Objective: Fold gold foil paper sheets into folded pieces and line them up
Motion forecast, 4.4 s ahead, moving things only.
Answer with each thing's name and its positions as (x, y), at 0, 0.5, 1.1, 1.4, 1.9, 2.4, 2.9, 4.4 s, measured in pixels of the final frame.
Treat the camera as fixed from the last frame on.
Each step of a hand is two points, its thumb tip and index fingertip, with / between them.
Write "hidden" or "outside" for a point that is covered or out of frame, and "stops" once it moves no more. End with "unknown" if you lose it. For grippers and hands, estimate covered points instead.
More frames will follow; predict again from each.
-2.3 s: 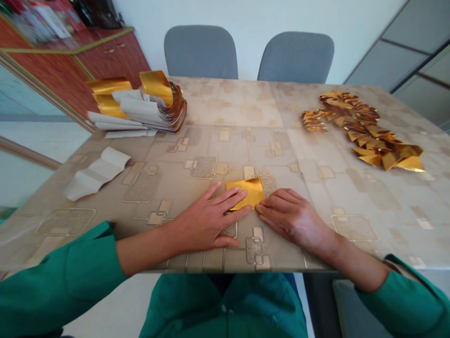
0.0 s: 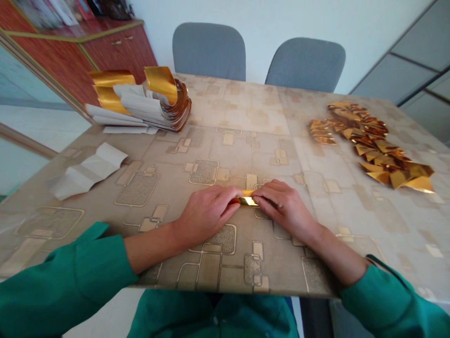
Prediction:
left hand: (238, 202)/(238, 198) (244, 218)/(249, 201) (248, 243)/(251, 207) (248, 243)/(251, 205) (248, 243)/(250, 204) (247, 242)/(251, 206) (243, 237)/(248, 203) (239, 241)/(247, 216)
right hand: (255, 198)/(252, 202) (251, 194)/(253, 197) (253, 194)/(255, 198) (251, 192)/(255, 197) (250, 193)/(255, 197) (257, 188)/(260, 195) (253, 200)/(254, 201) (250, 207)/(252, 207)

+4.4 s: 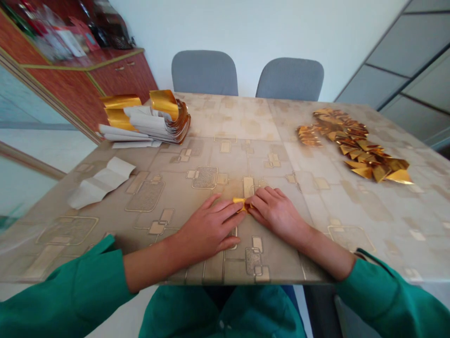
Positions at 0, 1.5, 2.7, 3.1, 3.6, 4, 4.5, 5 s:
left hand: (239, 238)/(245, 215) (238, 213)/(237, 212) (238, 212)/(231, 216) (236, 212)/(230, 214) (236, 211)/(230, 214) (240, 214)/(243, 212) (238, 226)/(248, 219) (234, 226)/(245, 218)
right hand: (247, 206)/(250, 207) (254, 210)/(254, 204) (255, 210)/(261, 214) (255, 210)/(262, 213) (256, 208)/(262, 212) (256, 209)/(261, 209) (260, 206)/(261, 206) (262, 221)/(257, 215)

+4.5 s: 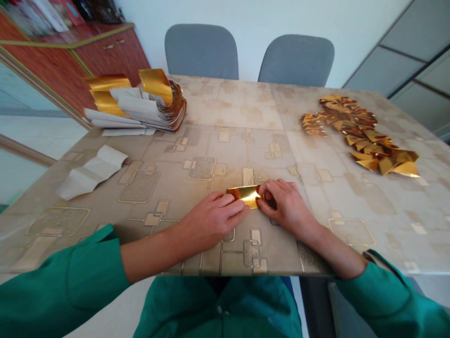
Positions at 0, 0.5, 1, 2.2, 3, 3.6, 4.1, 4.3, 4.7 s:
gold foil paper sheet: (245, 196) (246, 197) (245, 198) (249, 192) (253, 196) (253, 193) (254, 196) (255, 197) (258, 201)
left hand: (236, 218)/(246, 211) (233, 218)/(244, 210) (211, 220)/(233, 213) (239, 205)/(239, 202) (242, 218)/(246, 212) (248, 227)/(245, 211) (243, 213)/(244, 200) (245, 218)/(252, 201) (243, 218)/(251, 207)
right hand: (260, 198)/(261, 199) (262, 214)/(256, 208) (268, 213)/(264, 212) (261, 191)/(255, 183) (257, 190)/(262, 194) (253, 200)/(254, 202) (256, 203)/(255, 204) (258, 206)/(254, 205) (275, 209)/(267, 201)

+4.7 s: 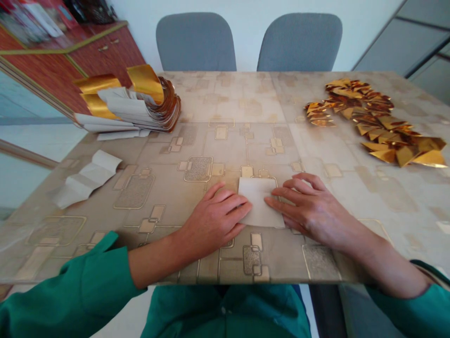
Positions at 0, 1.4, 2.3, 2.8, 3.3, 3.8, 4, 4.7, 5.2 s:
gold foil paper sheet: (259, 202) (259, 203) (251, 200) (250, 198) (251, 200) (254, 204) (253, 204) (251, 199) (249, 197)
left hand: (244, 220)/(251, 208) (242, 215)/(251, 209) (237, 195)/(233, 188) (238, 192)/(244, 182) (237, 193)/(247, 183) (248, 217)/(252, 202) (246, 216)/(251, 203) (241, 220)/(249, 209) (239, 211)/(244, 209)
right hand: (277, 210)/(268, 202) (267, 200)/(268, 206) (260, 207)/(259, 209) (260, 206)/(258, 209) (260, 207)/(257, 209) (263, 205)/(255, 194) (259, 206)/(255, 189) (261, 202)/(254, 201) (254, 219)/(248, 216)

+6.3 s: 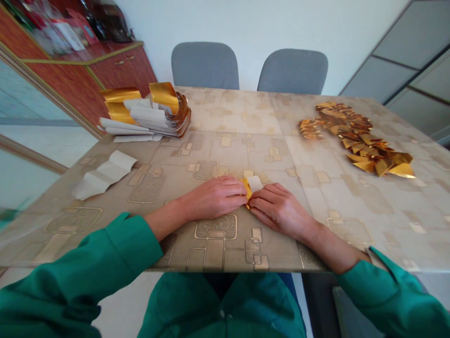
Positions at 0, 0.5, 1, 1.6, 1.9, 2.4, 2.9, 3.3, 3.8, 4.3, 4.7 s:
left hand: (243, 201)/(242, 203) (249, 198)/(244, 201) (250, 198)/(243, 199) (249, 198)/(242, 198) (245, 193)/(240, 191) (238, 206)/(243, 202) (241, 211)/(250, 205) (238, 214)/(251, 208) (240, 216)/(254, 208) (252, 208)/(249, 208) (246, 207)/(246, 207)
right hand: (252, 208)/(251, 209) (253, 206)/(259, 211) (254, 203)/(262, 210) (253, 206)/(258, 211) (255, 208)/(257, 210) (254, 208)/(256, 210) (254, 207)/(259, 212) (257, 212)/(262, 215) (263, 215)/(267, 218) (263, 203)/(258, 203) (259, 211)/(255, 206)

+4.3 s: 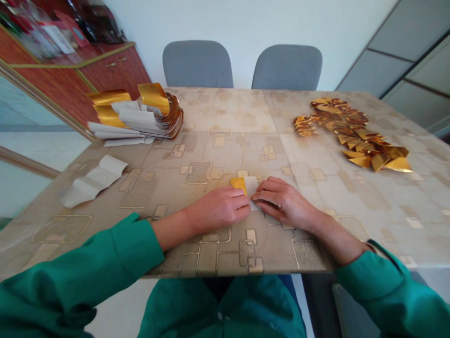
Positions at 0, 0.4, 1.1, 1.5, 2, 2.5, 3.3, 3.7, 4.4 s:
gold foil paper sheet: (245, 192) (244, 195) (240, 199) (240, 199) (240, 199) (240, 200) (243, 200) (241, 202) (240, 203)
left hand: (246, 209)/(244, 209) (239, 209)/(241, 209) (234, 228)/(242, 217) (235, 228)/(244, 215) (232, 228)/(242, 215) (236, 244)/(243, 216) (228, 258)/(241, 219) (230, 226)/(231, 215) (237, 217)/(230, 214)
right hand: (257, 204)/(252, 204) (254, 212)/(250, 207) (248, 207)/(253, 210) (247, 208)/(252, 210) (244, 206)/(252, 209) (251, 205)/(254, 201) (257, 203)/(247, 198) (254, 205)/(244, 204) (247, 220)/(244, 209)

